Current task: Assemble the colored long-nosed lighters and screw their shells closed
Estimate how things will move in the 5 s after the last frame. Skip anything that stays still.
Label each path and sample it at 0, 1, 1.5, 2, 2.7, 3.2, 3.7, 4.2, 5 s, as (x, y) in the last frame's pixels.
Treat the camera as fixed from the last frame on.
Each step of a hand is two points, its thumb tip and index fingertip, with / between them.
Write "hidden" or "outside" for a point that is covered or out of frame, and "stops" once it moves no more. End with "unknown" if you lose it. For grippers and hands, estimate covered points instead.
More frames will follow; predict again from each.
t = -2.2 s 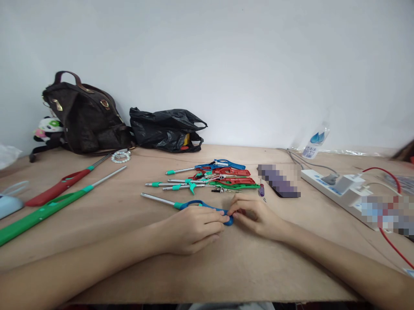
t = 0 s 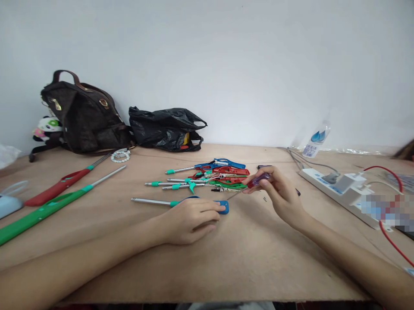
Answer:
small purple-handled screwdriver: (250, 185) (248, 189) (248, 188) (248, 188) (245, 188) (235, 185) (234, 185) (234, 181) (229, 182)
left hand: (213, 226)/(220, 224) (212, 220)/(218, 221) (212, 220)/(218, 221) (212, 220)/(217, 221) (210, 212)/(221, 223) (210, 212)/(220, 224) (210, 212)/(225, 215) stops
right hand: (262, 179)/(257, 178) (258, 188)/(251, 186) (258, 187)/(252, 184) (258, 186)/(251, 184) (250, 188)/(244, 186) (227, 171)/(238, 179) (230, 175)/(237, 179) (234, 175)/(236, 180) (228, 177)/(218, 172)

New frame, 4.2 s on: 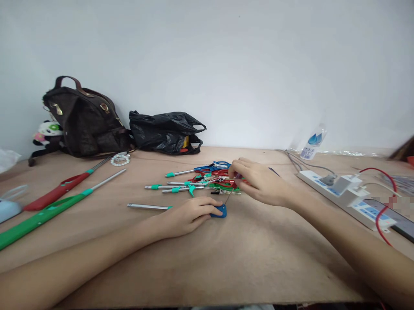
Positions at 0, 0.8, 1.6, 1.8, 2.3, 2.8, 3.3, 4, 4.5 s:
right hand: (233, 178)/(235, 183) (227, 180)/(218, 175) (228, 179)/(213, 178) (224, 183)/(217, 177) (223, 185)/(220, 178) (225, 182)/(216, 175) (228, 182)/(214, 178) (225, 185)/(223, 185) (228, 184)/(216, 179)

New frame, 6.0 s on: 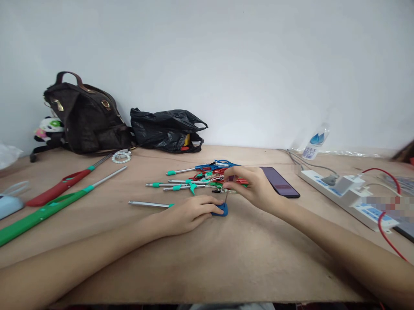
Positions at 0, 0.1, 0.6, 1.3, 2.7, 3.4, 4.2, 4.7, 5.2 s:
small purple-handled screwdriver: (228, 184) (231, 185) (229, 186) (229, 186) (227, 187) (227, 187) (227, 189) (227, 191) (240, 168)
right hand: (224, 184)/(224, 183) (226, 180)/(224, 182) (230, 180)/(216, 174) (227, 181)/(223, 179) (229, 180)/(216, 179) (228, 179)/(214, 175) (225, 186)/(225, 185) (220, 186)/(231, 188) (242, 156)/(244, 157)

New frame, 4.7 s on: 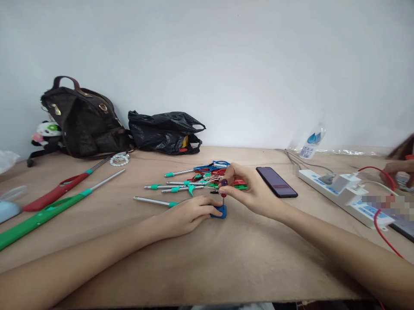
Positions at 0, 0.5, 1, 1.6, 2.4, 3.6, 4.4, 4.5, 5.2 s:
blue long-nosed lighter: (183, 206) (183, 206) (182, 207) (178, 208) (172, 205) (173, 209) stops
small purple-handled screwdriver: (224, 192) (238, 169) (253, 170) hidden hidden hidden hidden hidden hidden
green lighter shell half: (234, 188) (234, 188) (234, 188) (232, 188) (229, 182) (227, 204) stops
left hand: (210, 213)/(223, 218) (209, 214)/(223, 218) (208, 217)/(222, 218) (209, 216)/(217, 218) (203, 213)/(205, 213) (190, 190)/(192, 189) (188, 188)/(191, 190) (188, 186)/(192, 187) (189, 179)/(195, 181)
right hand: (217, 187)/(228, 189) (239, 157)/(241, 158) (259, 173)/(253, 173) (244, 186)/(244, 186) (241, 184)/(241, 185) (234, 193)/(235, 193) (230, 179)/(232, 180) (230, 178)/(233, 179) (234, 176)/(235, 180)

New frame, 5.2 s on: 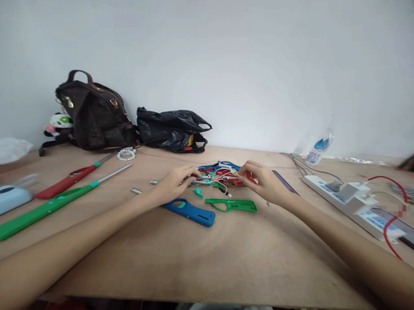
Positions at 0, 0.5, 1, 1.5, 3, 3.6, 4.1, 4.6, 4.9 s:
metal lighter nozzle with wired igniter: (202, 183) (205, 187) (206, 190) (206, 185) (206, 197) (207, 199) stops
left hand: (195, 177)/(200, 180) (197, 184)/(201, 189) (199, 186)/(200, 192) (199, 185)/(201, 187) (201, 196)/(205, 196) (204, 197)/(207, 201) (204, 197)/(202, 205) stops
right hand: (241, 177)/(241, 180) (245, 191)/(243, 194) (248, 194)/(247, 193) (247, 187)/(245, 189) (242, 203)/(240, 203) (242, 202)/(240, 205) (242, 202)/(241, 205) (239, 200)/(237, 202) (232, 209)/(229, 209)

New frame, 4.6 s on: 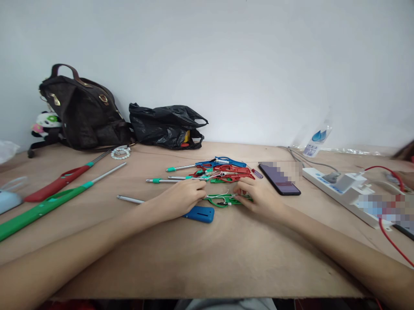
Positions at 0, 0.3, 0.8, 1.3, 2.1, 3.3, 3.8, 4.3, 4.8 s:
left hand: (203, 194)/(201, 202) (203, 194)/(201, 202) (204, 198)/(212, 200) (204, 198)/(215, 199) (206, 198)/(216, 198) (200, 197)/(217, 198) (207, 197)/(219, 199) (210, 198)/(219, 205) (212, 201)/(226, 207)
right hand: (237, 195)/(235, 197) (229, 204)/(227, 204) (227, 205)/(226, 203) (226, 207)/(225, 203) (228, 205)/(228, 204) (227, 204)/(225, 202) (228, 200)/(224, 201) (235, 193)/(233, 194) (236, 195)/(234, 196)

